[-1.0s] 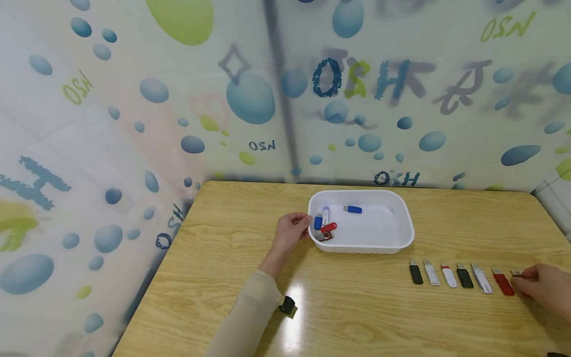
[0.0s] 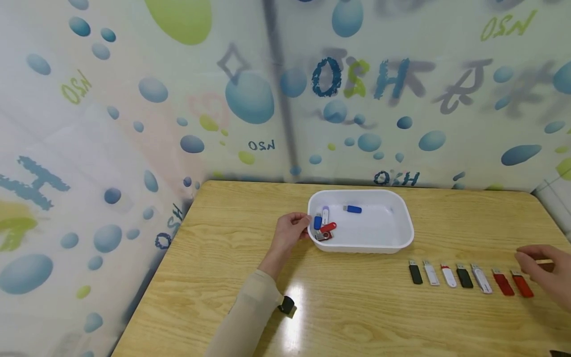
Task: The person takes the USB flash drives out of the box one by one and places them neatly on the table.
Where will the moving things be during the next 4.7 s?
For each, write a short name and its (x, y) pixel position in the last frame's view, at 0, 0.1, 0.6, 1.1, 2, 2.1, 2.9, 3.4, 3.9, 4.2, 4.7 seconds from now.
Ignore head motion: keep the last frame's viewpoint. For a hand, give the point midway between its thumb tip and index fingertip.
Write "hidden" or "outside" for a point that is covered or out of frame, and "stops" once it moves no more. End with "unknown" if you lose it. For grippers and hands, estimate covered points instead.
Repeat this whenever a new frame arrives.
right hand: (511, 249) (499, 246) (410, 231) (369, 217) (346, 215) (345, 216) (345, 214) (345, 216) (346, 219) (347, 220) (355, 215)

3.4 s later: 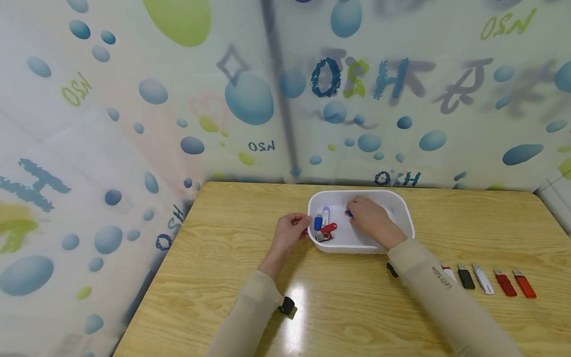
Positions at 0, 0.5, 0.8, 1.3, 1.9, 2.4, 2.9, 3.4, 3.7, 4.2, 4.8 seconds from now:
blue USB flash drive: (350, 213) (352, 216) (351, 217) (362, 212) (392, 215) (424, 226) (436, 233) (424, 240) (418, 241) (414, 246) (414, 248)
right hand: (345, 217) (346, 220) (347, 220) (355, 216) (384, 219) (415, 228) (427, 235) (417, 243) (412, 243) (409, 252) (411, 252)

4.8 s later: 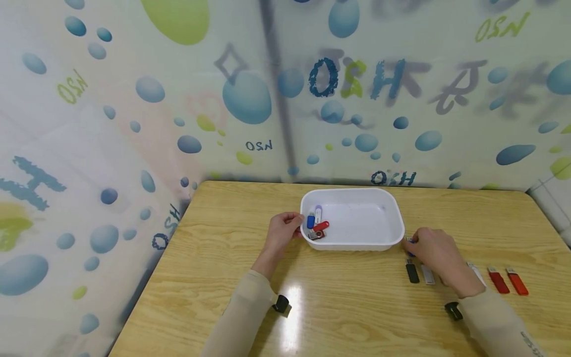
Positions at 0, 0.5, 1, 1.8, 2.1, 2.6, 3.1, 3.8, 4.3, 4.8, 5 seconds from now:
dark red and silver swivel USB drive: (317, 234) (317, 234) (317, 234) (317, 234) (317, 234) (313, 235) hidden hidden (330, 225) (335, 222) (338, 220)
right hand: (406, 250) (412, 227) (374, 220) (320, 228) (312, 235) (308, 237) (320, 234) (324, 227) (327, 230) (332, 229) (334, 226)

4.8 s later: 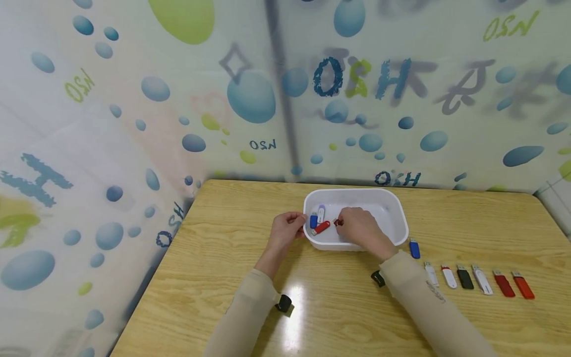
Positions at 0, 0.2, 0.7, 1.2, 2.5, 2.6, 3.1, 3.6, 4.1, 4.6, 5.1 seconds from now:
dark red and silver swivel USB drive: (338, 222) (342, 220) (354, 215) (375, 215) (434, 224) (435, 225) (436, 238) (431, 243) (430, 246) stops
right hand: (335, 229) (337, 226) (350, 221) (370, 221) (429, 229) (429, 231) (434, 241) (427, 246) (425, 253) (427, 249) (430, 220)

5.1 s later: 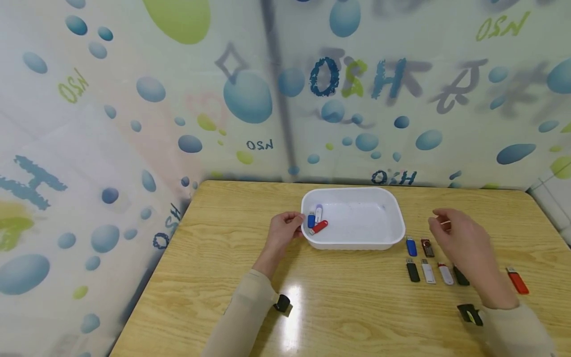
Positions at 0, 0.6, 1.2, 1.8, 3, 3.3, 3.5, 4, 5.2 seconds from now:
red rounded USB flash drive: (319, 226) (319, 226) (319, 226) (320, 226) (318, 228) (318, 229) (319, 230) (323, 226) (379, 219)
right hand: (427, 218) (368, 216) (327, 224) (314, 228) (312, 233) (313, 234) (313, 234) (318, 231) (373, 225)

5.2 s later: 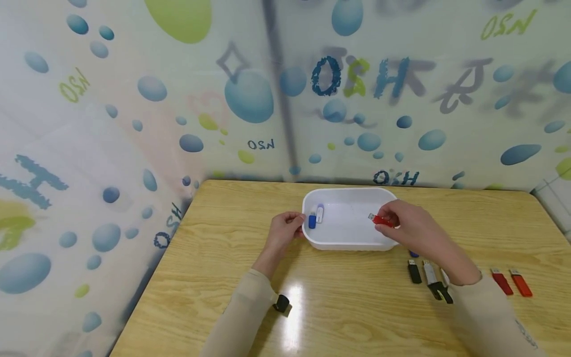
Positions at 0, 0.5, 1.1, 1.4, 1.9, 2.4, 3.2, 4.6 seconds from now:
red rounded USB flash drive: (381, 220) (412, 225) (450, 226) (455, 229) (454, 235) (448, 240) (446, 241) (445, 251)
right hand: (374, 226) (404, 231) (443, 232) (450, 234) (451, 239) (446, 244) stops

